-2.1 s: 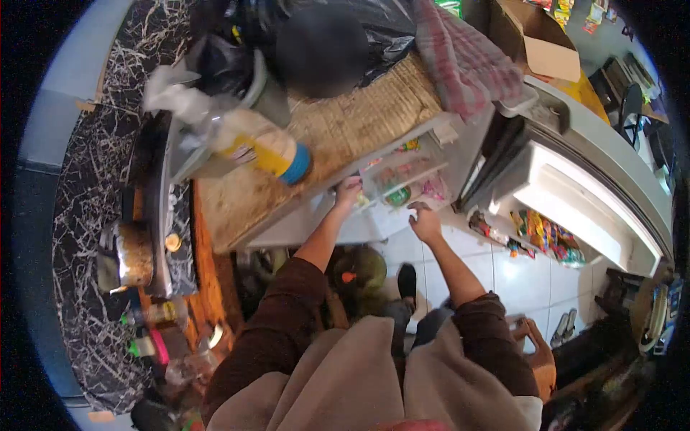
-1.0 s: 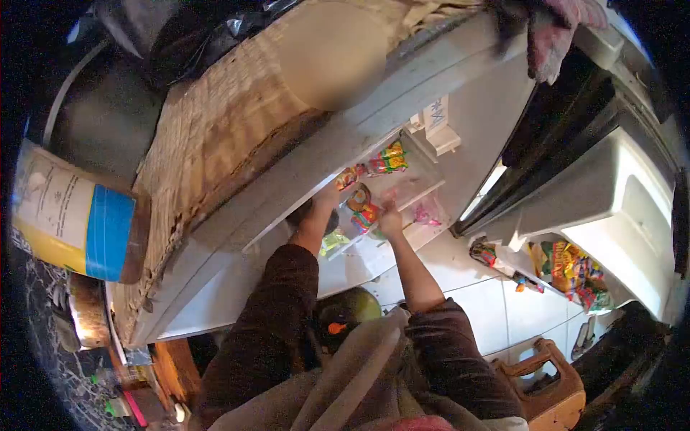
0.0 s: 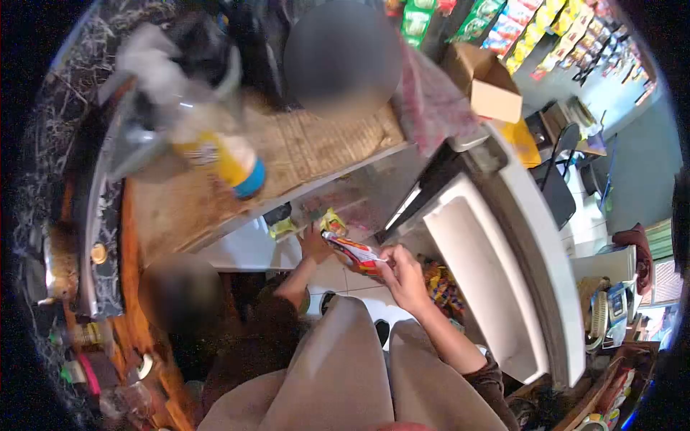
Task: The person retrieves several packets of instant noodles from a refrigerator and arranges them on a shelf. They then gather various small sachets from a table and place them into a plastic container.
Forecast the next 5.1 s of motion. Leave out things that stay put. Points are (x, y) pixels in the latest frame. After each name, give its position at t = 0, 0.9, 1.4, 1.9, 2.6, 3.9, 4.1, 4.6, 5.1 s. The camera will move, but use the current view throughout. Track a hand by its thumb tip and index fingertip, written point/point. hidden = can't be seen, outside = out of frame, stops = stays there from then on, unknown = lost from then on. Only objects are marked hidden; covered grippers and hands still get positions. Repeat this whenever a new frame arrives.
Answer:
grey refrigerator door: (501, 264) (407, 288) (319, 214) stops
red and white fried noodle packet: (356, 254) outside outside outside (647, 304) hidden hidden hidden hidden
yellow noodle packet: (330, 223) (183, 399) (118, 404) (546, 356) (648, 258) hidden hidden hidden hidden
left hand: (331, 240)/(317, 219) (223, 424)/(142, 406) unknown
right hand: (385, 266)/(390, 261) outside outside (584, 423)/(580, 415) (660, 287)/(658, 281) unknown

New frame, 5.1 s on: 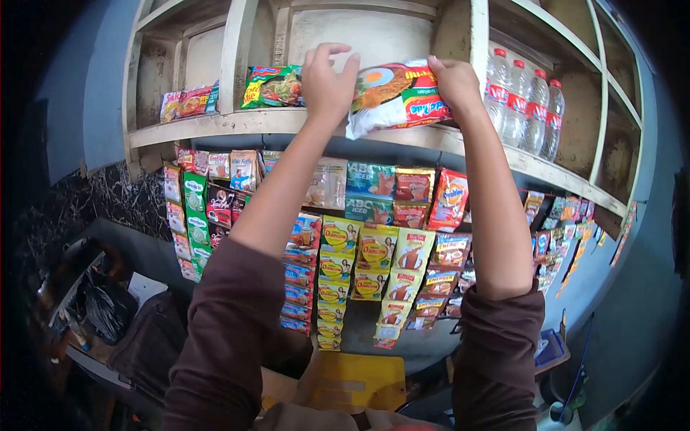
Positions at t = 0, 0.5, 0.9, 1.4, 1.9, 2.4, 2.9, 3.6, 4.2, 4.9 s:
red and white fried noodle packet: (397, 97) (408, 368) outside outside outside (579, 379) (610, 304) (586, 158) (577, 158) hidden
yellow noodle packet: (402, 89) (411, 101) (411, 101) (411, 101) (411, 101) (411, 101) hidden hidden hidden hidden
left hand: (356, 64)/(346, 55) (380, 376)/(365, 353) outside outside outside (568, 380)/(565, 375) (599, 304)/(598, 304) (590, 163)/(591, 147) (577, 163)/(569, 159) (575, 303)/(579, 294)
right hand: (432, 63)/(432, 74) (400, 397)/(421, 370) outside unknown

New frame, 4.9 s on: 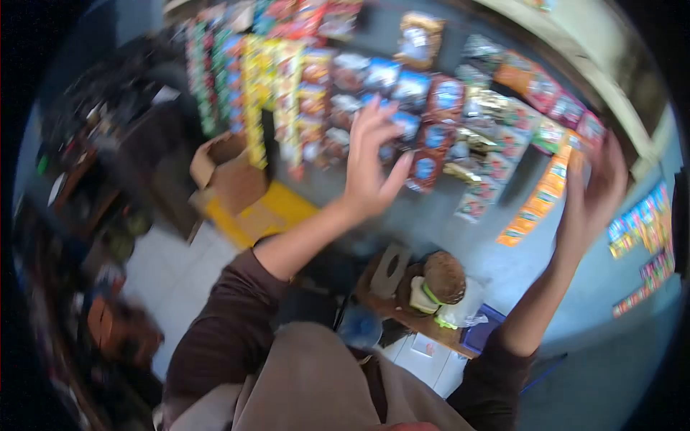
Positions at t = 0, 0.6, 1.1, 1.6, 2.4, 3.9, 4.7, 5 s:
clear plastic container: hidden hidden hidden hidden hidden (46, 299) (99, 325) (104, 330)
left hand: (405, 156)/(398, 127) (238, 281)/(228, 268) (166, 236)/(165, 227) (123, 226)/(121, 220) (78, 238)/(75, 241) (51, 304)/(53, 305) (136, 326)/(132, 326) (138, 338)/(137, 341)
right hand: (563, 162)/(590, 140) (317, 307)/(323, 284) (195, 260)/(209, 246) (152, 236)/(160, 225) (96, 218)/(97, 218) (43, 274)/(45, 278) (82, 309)/(80, 310) (87, 315)/(84, 315)

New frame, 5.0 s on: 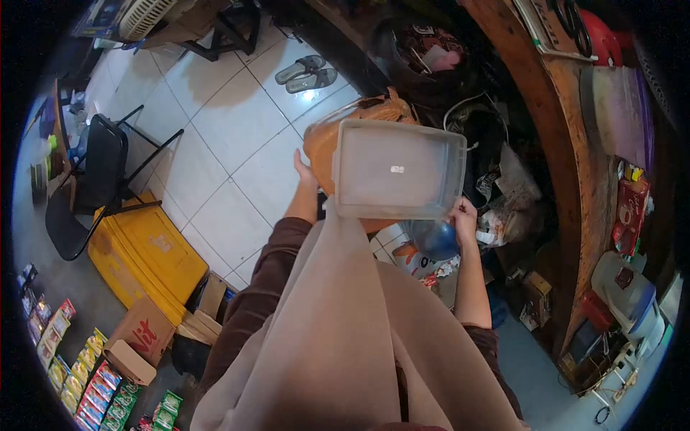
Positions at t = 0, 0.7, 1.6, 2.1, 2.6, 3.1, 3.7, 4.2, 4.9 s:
clear plastic container: (399, 170) (307, 145) (315, 135) stops
orange plastic stool: (350, 145) (417, 143) stops
red tea box: (630, 210) (630, 210) (630, 210) (629, 224) (616, 221) stops
small yellow sachet box: (633, 172) (633, 172) (633, 172) (633, 172) (641, 164) (652, 201) (653, 200) (655, 224) (328, 153)
yellow sachet: hidden hidden hidden hidden hidden hidden hidden (657, 170) (344, 156)
left hand: (294, 148)/(321, 144) (243, 158)/(238, 143) (605, 239)/(621, 227) (626, 215)/(645, 207) (627, 172)/(639, 146) (638, 212)/(659, 189) (645, 214)/(660, 183) (650, 230)/(664, 213) (309, 166)/(296, 144)
right hand: (448, 212)/(456, 212) (381, 159)/(382, 136) (615, 241)/(623, 232) (630, 239)/(645, 227) (650, 177)/(654, 166) (636, 148)/(637, 133) (603, 116)/(609, 117) (661, 168)/(661, 171) (353, 168)/(364, 156)

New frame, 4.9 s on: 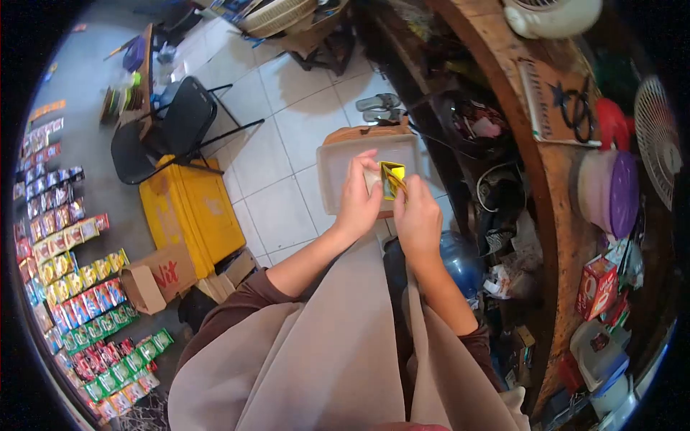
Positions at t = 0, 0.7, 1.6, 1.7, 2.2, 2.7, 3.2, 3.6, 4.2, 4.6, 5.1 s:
small yellow sachet box: (389, 179) (333, 167) (334, 157) stops
yellow sachet: (398, 183) (338, 165) hidden hidden hidden hidden hidden hidden hidden hidden hidden
small purple sachet box: (639, 226) (639, 226) (639, 226) (639, 226) (639, 226) (639, 226) (639, 226) (637, 226) (650, 237) (611, 303) (440, 210)
purple drink sachet: hidden hidden hidden hidden hidden hidden hidden (622, 223) (656, 236) (612, 289) (424, 188)
left hand: (377, 183)/(374, 168) (328, 179)/(325, 173) (336, 174)/(334, 161) (337, 173)/(333, 160) (330, 170)/(326, 158) (594, 292)/(601, 286) (621, 217)/(625, 204) (612, 232)/(626, 208) (655, 239)/(659, 228) (608, 275)/(614, 268) (405, 185)/(405, 168)
right hand: (400, 191)/(408, 187) (345, 172)/(343, 163) (442, 62)/(444, 50) (500, 31)/(504, 19) (561, 68)/(566, 56) (629, 287)/(632, 280) (625, 245)/(625, 235) (635, 239)/(634, 237) (655, 257)/(655, 257) (612, 323)/(613, 324) (455, 218)/(456, 207)

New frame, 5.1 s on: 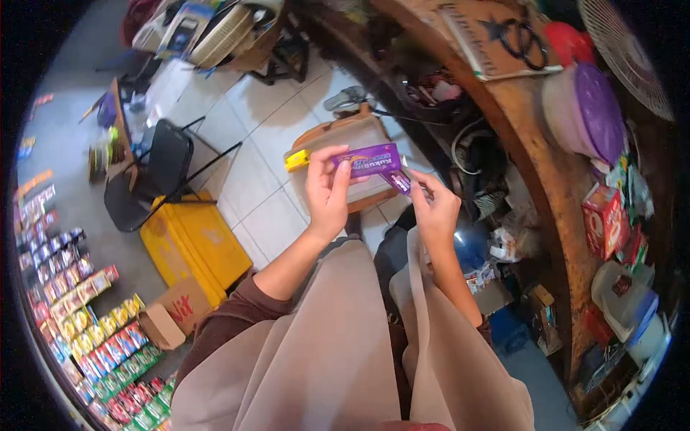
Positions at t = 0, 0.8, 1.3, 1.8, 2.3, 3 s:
small purple sachet box: (400, 181) (317, 173) (316, 170) (330, 182) (327, 186) (319, 177)
purple drink sachet: (367, 162) (305, 196) (304, 192) (304, 179) hidden hidden
left hand: (346, 164)/(344, 147) (296, 185)/(304, 179) (289, 178)/(297, 173) (284, 169)/(290, 165) (301, 190)/(310, 189) (315, 182)/(310, 164)
right hand: (417, 184)/(415, 174) (330, 183)/(324, 173) (332, 179)/(326, 168) (326, 188)/(330, 173) (330, 196)/(331, 181) (330, 177)/(326, 169)

